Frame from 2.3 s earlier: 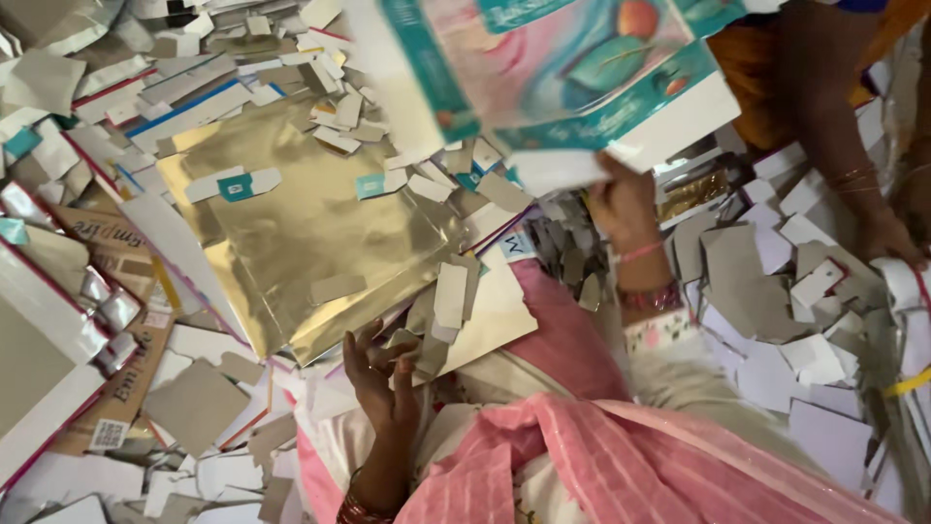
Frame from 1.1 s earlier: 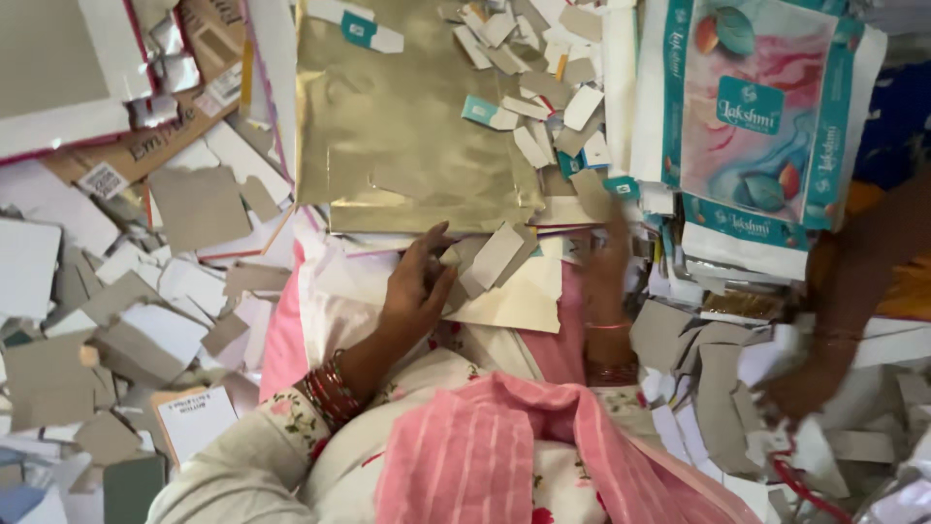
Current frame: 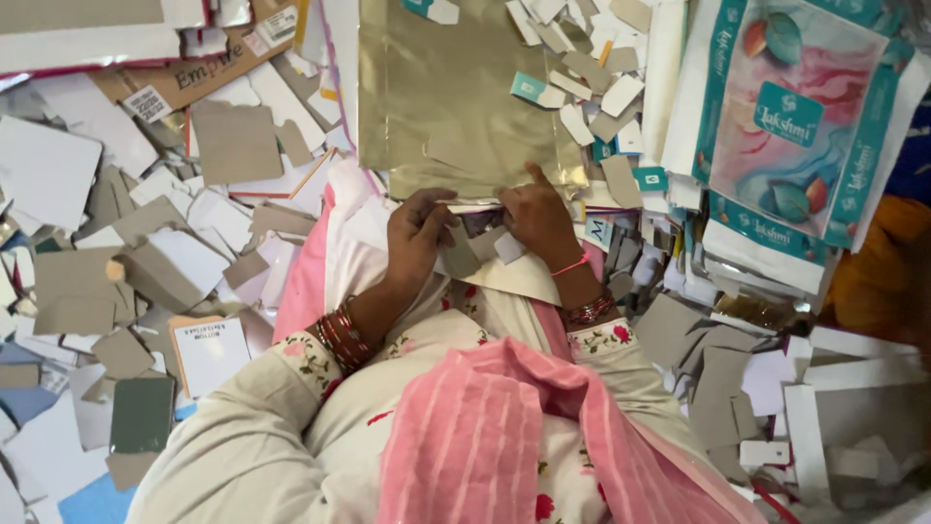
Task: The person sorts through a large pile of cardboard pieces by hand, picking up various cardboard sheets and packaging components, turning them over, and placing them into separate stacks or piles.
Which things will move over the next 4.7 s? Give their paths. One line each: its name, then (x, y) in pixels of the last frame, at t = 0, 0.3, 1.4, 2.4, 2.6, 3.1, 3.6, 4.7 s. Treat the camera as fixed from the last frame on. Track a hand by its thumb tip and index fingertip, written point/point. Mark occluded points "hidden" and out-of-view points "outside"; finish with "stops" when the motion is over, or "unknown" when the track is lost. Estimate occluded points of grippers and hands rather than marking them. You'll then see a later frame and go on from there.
gold foil cardboard sheets: (458, 95) (471, 89) (578, 100) (593, 90) (625, 96) (637, 107) (665, 121) (527, 90)
left hand: (440, 209)/(451, 197) (448, 217)/(459, 207) (501, 177)/(446, 126) (461, 173)/(471, 130) (464, 164)/(470, 134) (500, 170)/(491, 147) (450, 135)/(425, 80) (447, 102)/(474, 102)
right hand: (506, 207)/(497, 194) (511, 197)/(512, 188) (576, 214)/(577, 198) (609, 206)/(626, 190) (615, 207)/(638, 195) (634, 216)/(665, 201) (675, 233)/(721, 218) (596, 222)/(605, 207)

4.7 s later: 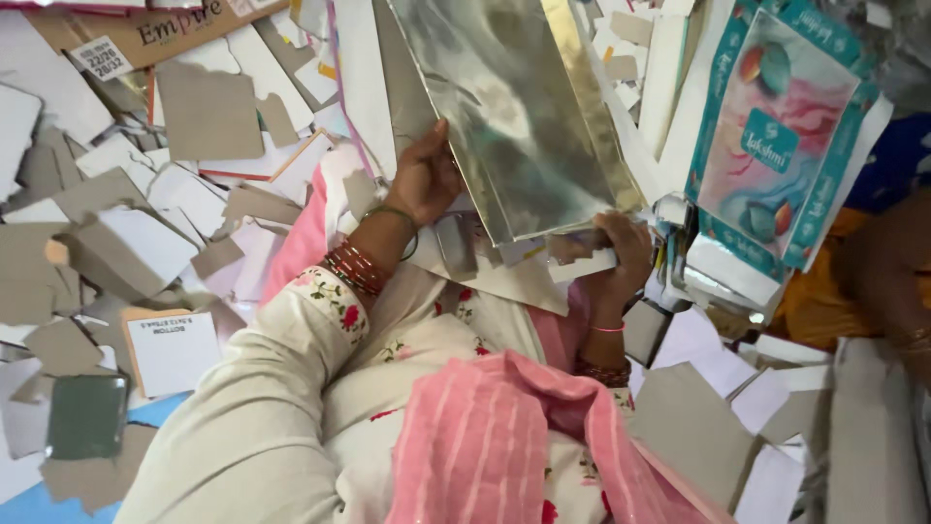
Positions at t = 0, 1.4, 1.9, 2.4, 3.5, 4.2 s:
gold foil cardboard sheets: (516, 109) (487, 58) (490, 96) (544, 123) (528, 112) (542, 120)
left hand: (440, 122)/(466, 121) (394, 144)/(361, 106) (530, 249)/(490, 188) (448, 193)/(457, 177) (429, 180)/(410, 153) (433, 208)/(449, 193)
right hand: (587, 235)/(595, 221) (593, 243)/(629, 216) (570, 226)/(538, 213) (663, 230)/(655, 214) (596, 218)/(590, 196) (599, 222)/(585, 225)

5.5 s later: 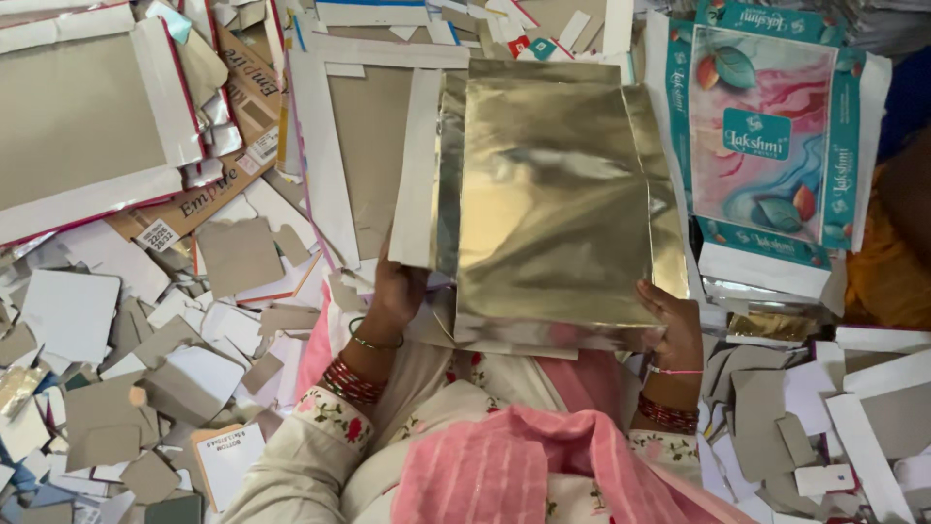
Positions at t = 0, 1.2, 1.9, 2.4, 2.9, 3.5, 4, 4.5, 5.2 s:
gold foil cardboard sheets: (550, 207) (521, 209) (517, 210) (543, 212) (535, 213) (568, 204) (559, 208) (574, 185) (756, 108)
left hand: (406, 238)/(418, 219) (418, 230)/(386, 190) (509, 297)/(487, 238) (484, 244)/(482, 212) (475, 242)/(418, 178) (458, 233)/(448, 195) (470, 253)/(469, 219) (448, 239)/(456, 218) (467, 237)/(464, 202)
right hand: (647, 281)/(641, 283) (591, 310)/(580, 251) (583, 307)/(554, 256) (612, 324)/(618, 296) (591, 313)/(610, 282) (659, 295)/(673, 251) (607, 320)/(606, 318) (631, 309)/(635, 296) (749, 224)/(764, 217)

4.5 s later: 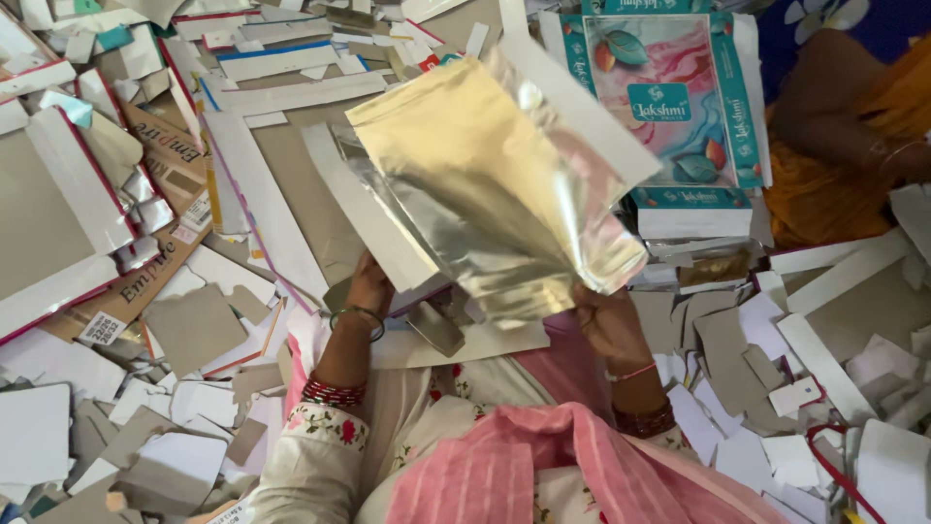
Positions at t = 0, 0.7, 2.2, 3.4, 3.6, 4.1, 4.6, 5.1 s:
gold foil cardboard sheets: (487, 186) (648, 72) (641, 108) stops
pink-edged box sheet with wavy print and grey back: (305, 196) (305, 196) (305, 196) (315, 158) (415, 117) (341, 150) (390, 123) (368, 148)
left hand: (392, 262)/(396, 239) (402, 258)/(396, 224) (427, 269)/(425, 235) (469, 315)/(489, 298) (459, 298)/(460, 278) (394, 251)/(397, 234) (427, 263)/(438, 255) (381, 253)/(390, 244)
right hand: (582, 288)/(583, 275) (673, 180)/(686, 170) (515, 246)/(518, 211) (448, 223)/(451, 214) (481, 204)/(488, 193) (455, 219)/(464, 195) (488, 183)/(485, 151) (444, 252)/(425, 242)

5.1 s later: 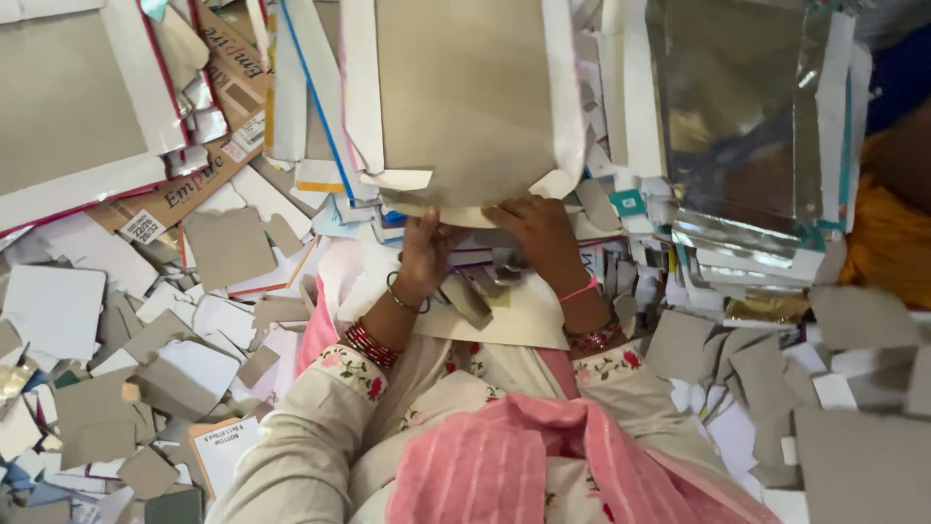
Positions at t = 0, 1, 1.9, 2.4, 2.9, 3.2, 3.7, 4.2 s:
pink-edged box sheet with wavy print and grey back: (465, 95) (492, 118) (484, 148) (433, 198) (399, 204) (358, 208) (372, 214) (590, 80)
left hand: (438, 208)/(447, 200) (436, 239)/(443, 228) (546, 260)/(571, 218) (575, 269)/(550, 266) (551, 212)/(536, 216) (502, 173)/(488, 185) (537, 230)/(538, 221) (412, 160)/(357, 119)
right hand: (504, 222)/(487, 207) (600, 198)/(605, 163) (535, 276)/(537, 260) (560, 259)/(565, 269) (551, 228)/(549, 219) (670, 177)/(659, 176) (525, 240)/(510, 230) (626, 183)/(655, 156)

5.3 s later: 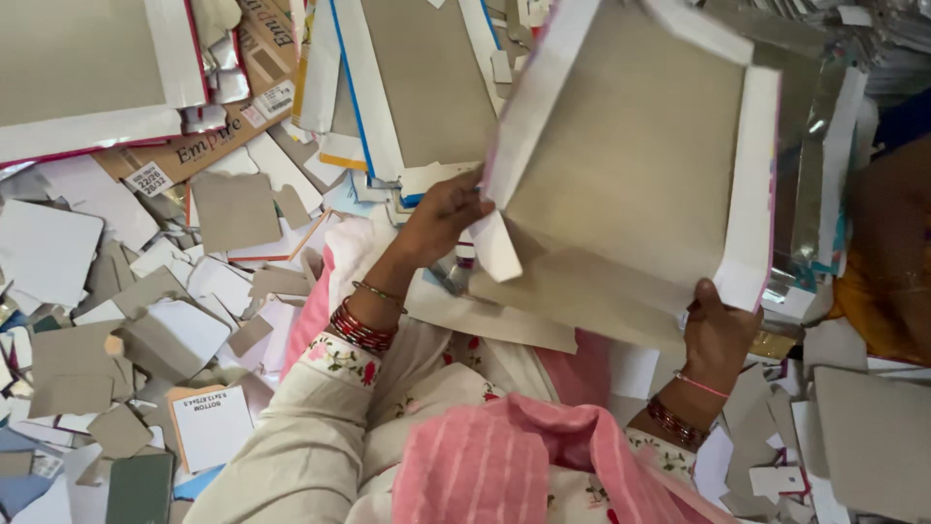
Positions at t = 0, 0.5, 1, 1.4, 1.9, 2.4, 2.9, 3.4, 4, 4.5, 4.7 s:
pink-edged box sheet with wavy print and grey back: (633, 167) (590, 200) (589, 167) (590, 186) (591, 184) (544, 239) (513, 208) (533, 229) (510, 225) (501, 235) (499, 235)
left hand: (489, 208)/(496, 166) (482, 241)/(506, 182) (499, 233)/(495, 200) (485, 237)/(485, 227) (448, 195)/(438, 194) (462, 175)/(411, 129) (410, 160)/(376, 112) (420, 169)/(427, 144) (425, 190)/(418, 161) (420, 192)/(408, 165) (416, 193)/(404, 167)
right hand: (698, 279)/(714, 274) (664, 273)/(728, 242) (500, 244)/(489, 183) (478, 250)/(487, 225) (493, 254)/(514, 238) (529, 379)/(546, 369) (547, 377)/(556, 378) (493, 325)/(491, 273) (544, 254)/(535, 214) (558, 176)/(558, 154) (569, 169)/(559, 157)

